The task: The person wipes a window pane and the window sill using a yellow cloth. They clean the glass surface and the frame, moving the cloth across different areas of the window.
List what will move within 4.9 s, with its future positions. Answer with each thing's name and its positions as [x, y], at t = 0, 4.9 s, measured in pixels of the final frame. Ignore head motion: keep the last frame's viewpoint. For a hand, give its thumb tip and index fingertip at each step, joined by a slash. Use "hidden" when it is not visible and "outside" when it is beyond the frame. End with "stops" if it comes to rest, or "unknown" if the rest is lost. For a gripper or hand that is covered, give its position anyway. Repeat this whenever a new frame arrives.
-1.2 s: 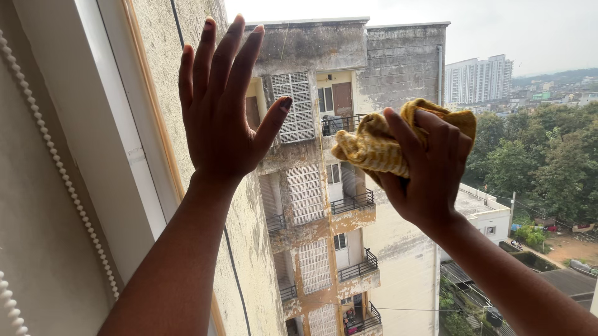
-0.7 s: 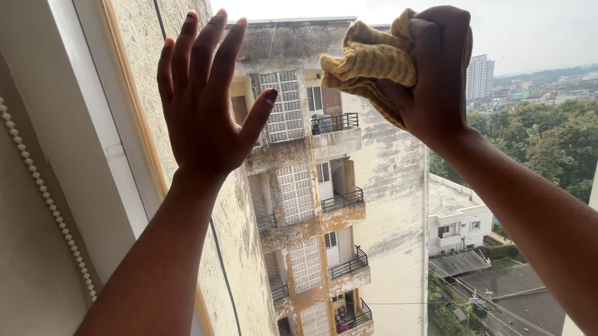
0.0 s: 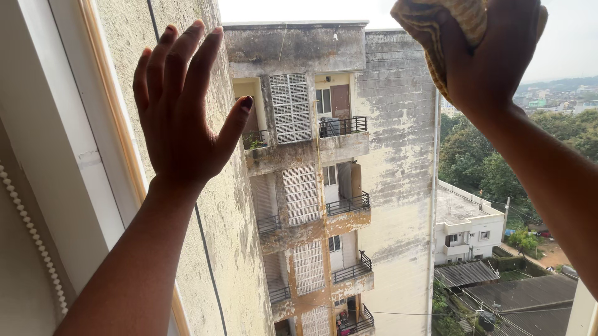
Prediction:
yellow striped cloth: [453, 23] [493, 23]
left hand: [249, 94]/[215, 33] [364, 42]/outside
right hand: [446, 31]/outside [466, 36]/outside

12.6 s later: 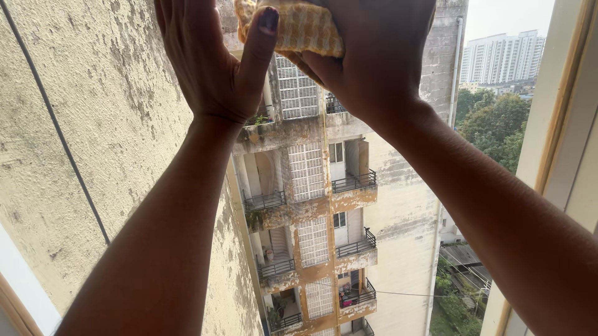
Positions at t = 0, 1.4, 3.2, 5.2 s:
yellow striped cloth: [304, 28] outside [270, 14] [285, 19]
left hand: [271, 18]/outside [321, 30]/outside outside [255, 12]/outside
right hand: [295, 54]/outside [327, 3]/outside [261, 32]/outside [278, 37]/outside

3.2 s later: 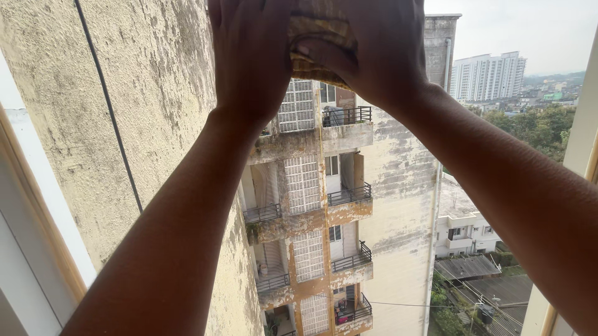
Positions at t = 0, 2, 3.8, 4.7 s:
yellow striped cloth: [322, 37] [335, 42] hidden [288, 24]
left hand: [278, 21]/[289, 8] [310, 35]/[306, 12] unknown
right hand: [312, 53]/[328, 1] [326, 57]/[342, 9] unknown

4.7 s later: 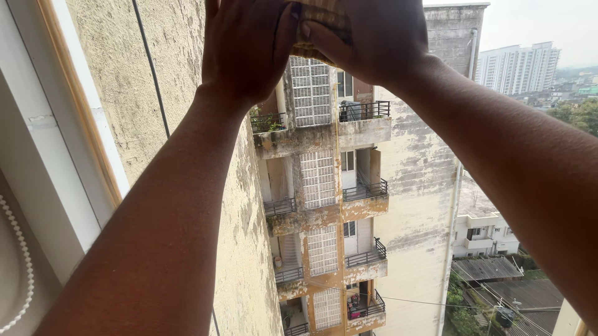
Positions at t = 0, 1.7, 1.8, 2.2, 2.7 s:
yellow striped cloth: [322, 23] [317, 16] [320, 13] [309, 23] [297, 35]
left hand: [286, 12]/[286, 8] [304, 40]/outside [300, 25]/outside unknown

